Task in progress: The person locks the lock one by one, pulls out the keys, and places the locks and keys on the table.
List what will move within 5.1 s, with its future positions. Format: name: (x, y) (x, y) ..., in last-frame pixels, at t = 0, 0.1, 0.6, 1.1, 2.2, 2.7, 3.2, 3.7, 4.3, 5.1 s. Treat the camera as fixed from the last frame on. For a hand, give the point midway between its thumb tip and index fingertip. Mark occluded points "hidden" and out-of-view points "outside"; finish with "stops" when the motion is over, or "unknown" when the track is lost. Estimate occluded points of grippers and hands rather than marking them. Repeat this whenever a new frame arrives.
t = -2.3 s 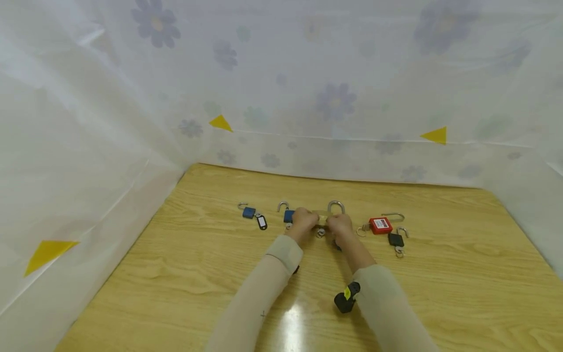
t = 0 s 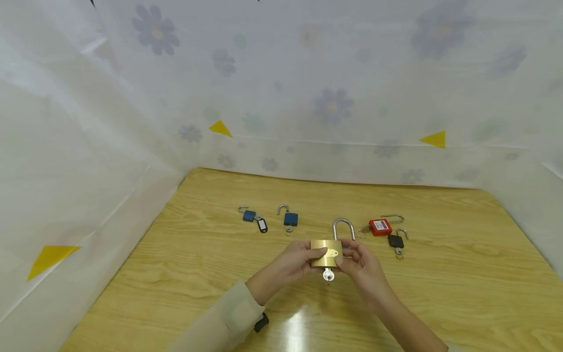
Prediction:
large brass padlock: (326, 252) (327, 256) (328, 275) (327, 278) (327, 277) (329, 281) (327, 282) (328, 286) (328, 288) (327, 291)
silver keys of the brass padlock: (328, 275) (328, 280) (329, 301) (328, 305) (328, 304) (328, 308) (325, 308) (327, 314) stops
left hand: (331, 250) (331, 254) (333, 272) (332, 274) (332, 270) (333, 275) (331, 273) (333, 276) (334, 278) (332, 283)
right hand: (341, 248) (341, 252) (343, 270) (342, 275) (338, 245) (338, 246) (334, 245) (331, 240) (332, 242) (334, 253)

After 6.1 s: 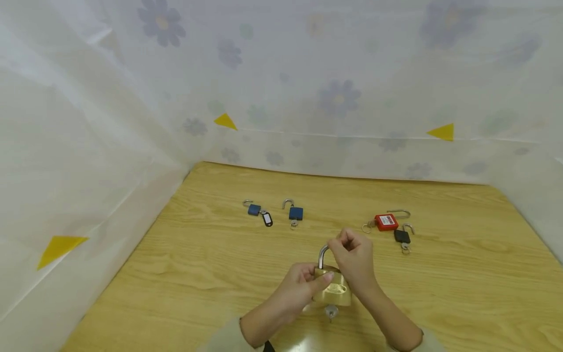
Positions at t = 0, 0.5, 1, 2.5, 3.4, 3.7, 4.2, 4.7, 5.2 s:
large brass padlock: (333, 286) (337, 282) (330, 265) (335, 260) (332, 253) (323, 246) (318, 244) (302, 239) (282, 235)
silver keys of the brass padlock: (332, 311) (335, 306) (332, 290) (334, 288) (333, 285) (330, 286) (328, 285) (300, 284) (293, 282)
left hand: (338, 277) (342, 272) (334, 259) (337, 250) (333, 243) (325, 237) (321, 236) (305, 231) (284, 229)
right hand: (339, 248) (341, 238) (354, 269) (337, 292) (334, 294) (332, 297) (330, 296) (301, 290) (294, 285)

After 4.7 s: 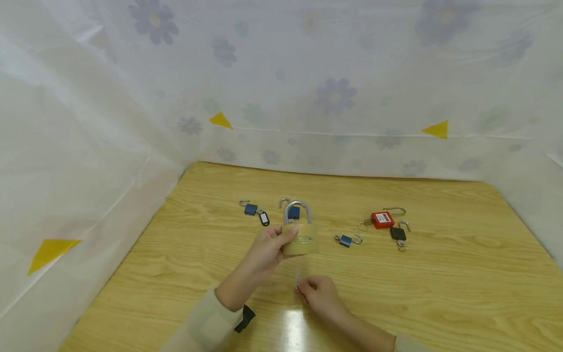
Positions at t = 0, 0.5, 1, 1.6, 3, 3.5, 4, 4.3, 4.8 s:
large brass padlock: (300, 238) (280, 234) (274, 232) (281, 236) (288, 252) stops
silver keys of the brass padlock: (298, 283) (291, 281) (288, 282) stops
left hand: (303, 230) (282, 227) (276, 225) (283, 230) (286, 245) (285, 249) (282, 248) (279, 235) (289, 202)
right hand: (299, 288) (292, 284) (296, 284) (294, 288) (298, 247) (297, 248) (298, 247) (309, 234) (317, 207)

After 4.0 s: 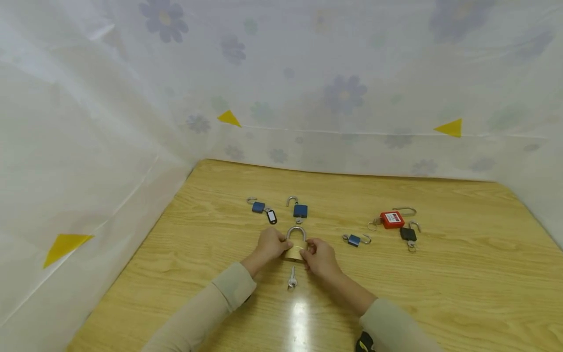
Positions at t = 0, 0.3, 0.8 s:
left hand: (289, 246) (287, 234) (297, 201)
right hand: (306, 246) (317, 233) (325, 206)

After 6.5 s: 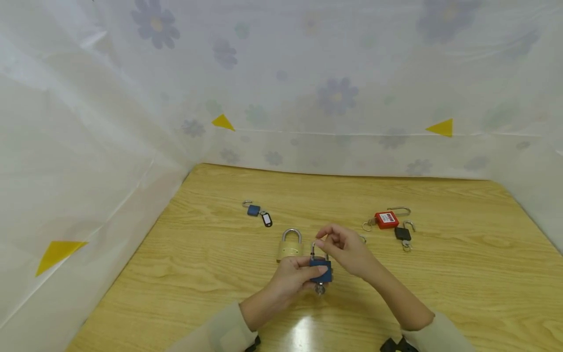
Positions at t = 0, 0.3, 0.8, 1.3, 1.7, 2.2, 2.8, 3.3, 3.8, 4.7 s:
medium blue padlock: (321, 271) (321, 271) (320, 267) (321, 263) (316, 266) (318, 267) (313, 254) (314, 252) (316, 253) (310, 244)
silver keys of the blue padlock: (320, 288) (320, 289) (319, 285) (320, 282) (315, 283) (316, 285) (314, 273) stops
left hand: (329, 266) (329, 265) (328, 261) (328, 256) (325, 257) (326, 260) (320, 246) (322, 244) (323, 244) (316, 235)
right hand: (319, 242) (323, 243) (322, 241) (324, 241) (321, 246) (322, 242) (332, 259) (320, 275) (322, 275) (322, 280)

